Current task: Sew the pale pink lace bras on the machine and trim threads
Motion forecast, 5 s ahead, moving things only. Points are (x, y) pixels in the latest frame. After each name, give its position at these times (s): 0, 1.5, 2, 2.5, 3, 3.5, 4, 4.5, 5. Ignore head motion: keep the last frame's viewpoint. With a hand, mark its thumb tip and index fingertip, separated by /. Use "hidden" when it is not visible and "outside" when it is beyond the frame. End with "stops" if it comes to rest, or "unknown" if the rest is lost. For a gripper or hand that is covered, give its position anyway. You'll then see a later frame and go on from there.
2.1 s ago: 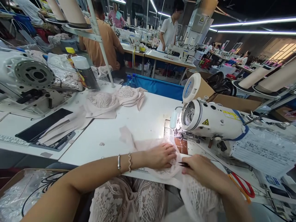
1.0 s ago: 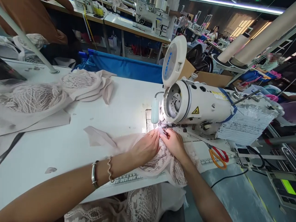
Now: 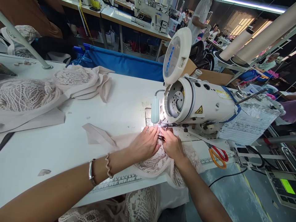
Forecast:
pale pink lace bra: (161, 160) (157, 154) (162, 153) (161, 149) (160, 143) (160, 140) (161, 140) (160, 137) (159, 134)
small black thread snips: (161, 138) (169, 148) (173, 147) (167, 142) (167, 139) (168, 138) (173, 146) (171, 142) (170, 138)
right hand: (165, 136)/(158, 128) (166, 144)/(167, 147) (171, 141)/(172, 144) (171, 142)/(161, 130) (171, 136)/(160, 130) (171, 132)/(161, 130) (177, 141)/(166, 137) (175, 136)/(163, 134) (174, 133)/(162, 129)

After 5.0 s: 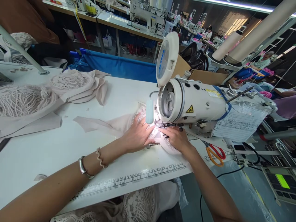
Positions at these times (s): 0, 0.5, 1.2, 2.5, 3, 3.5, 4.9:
pale pink lace bra: (156, 134) (156, 135) (155, 136) (153, 145) (152, 151) (147, 143) (137, 123)
small black thread snips: (167, 138) (167, 137) (166, 135) (163, 138) (168, 142) (165, 141) (164, 144)
left hand: (156, 140)/(155, 129) (148, 134)/(155, 132) (147, 127)/(150, 131) (150, 131)/(154, 133) (156, 141)/(156, 142) (153, 133)/(152, 136) (150, 132)/(150, 137)
right hand: (171, 133)/(159, 130) (171, 137)/(158, 130) (165, 134)/(165, 134) (168, 135)/(157, 129) (170, 137)/(160, 137) (167, 134)/(157, 134) (166, 136)/(155, 137)

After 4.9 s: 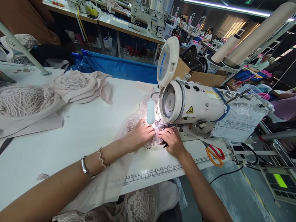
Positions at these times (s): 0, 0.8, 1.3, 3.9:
pale pink lace bra: (138, 123) (137, 122) (135, 116) (134, 114)
left hand: (151, 133)/(151, 137) (149, 136)/(158, 136) (147, 129)/(155, 132) (124, 119)/(130, 113)
right hand: (166, 137)/(156, 137) (163, 135)/(158, 137) (167, 134)/(157, 134) (163, 135)/(162, 139)

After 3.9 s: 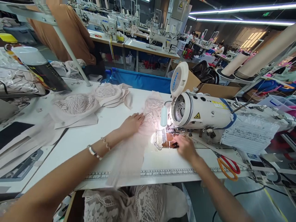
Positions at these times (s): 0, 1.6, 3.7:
pale pink lace bra: (149, 118) (149, 188) (150, 182)
small black thread snips: (174, 146) hidden (202, 182)
right hand: (174, 139)/(172, 143) (181, 175)/(171, 167) (189, 172)/(180, 165)

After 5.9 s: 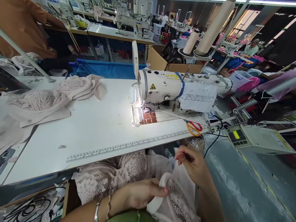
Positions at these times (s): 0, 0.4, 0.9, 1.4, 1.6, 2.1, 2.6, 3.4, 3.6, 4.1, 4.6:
pale pink lace bra: (175, 199) (159, 162) (165, 173) (158, 180) (161, 178) (160, 174) (160, 176) (163, 176) (161, 175) (163, 179) (163, 171)
small black thread snips: hidden (180, 157) (184, 169) (176, 170) (177, 164) hidden hidden (188, 154) (188, 152) (191, 153) (186, 169)
left hand: (167, 187)/(167, 192) (162, 159)/(162, 163) (157, 159)/(164, 157) (160, 168)/(150, 176) (154, 166)/(146, 168) (152, 144)/(138, 150) (154, 146)/(141, 152) (154, 143)/(144, 152) (153, 139)/(145, 150) (152, 140)/(142, 149) (170, 137)/(165, 141)
right hand: (177, 151)/(177, 163) (170, 152)/(170, 156) (176, 165)/(169, 171) (174, 164)/(171, 175) (171, 163)/(176, 172) (172, 156)/(180, 161) (170, 161)/(174, 166) (183, 161)/(188, 163) (181, 156)/(188, 162) (186, 157)/(189, 163) (174, 175)/(184, 178)

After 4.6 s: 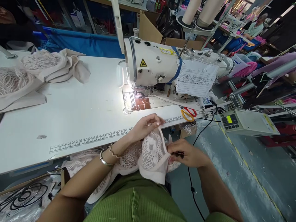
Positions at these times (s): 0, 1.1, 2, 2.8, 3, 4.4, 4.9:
pale pink lace bra: (155, 157) (146, 149) (150, 146) (157, 155) (157, 152) (158, 151) (159, 153)
small black thread snips: (178, 154) (182, 152) (183, 143) (175, 147) (178, 148) hidden hidden
left hand: (163, 123)/(158, 127) (139, 137)/(139, 136) (138, 134)/(139, 134) (163, 146)/(160, 152) (161, 144)/(157, 151) (168, 139)/(166, 143) (166, 142)/(164, 147)
right hand: (166, 160)/(176, 161) (171, 154)/(171, 157) (172, 138)/(176, 139) (163, 146)/(167, 145) (167, 146)/(171, 145) (180, 136)/(174, 144) (165, 139)/(166, 139)

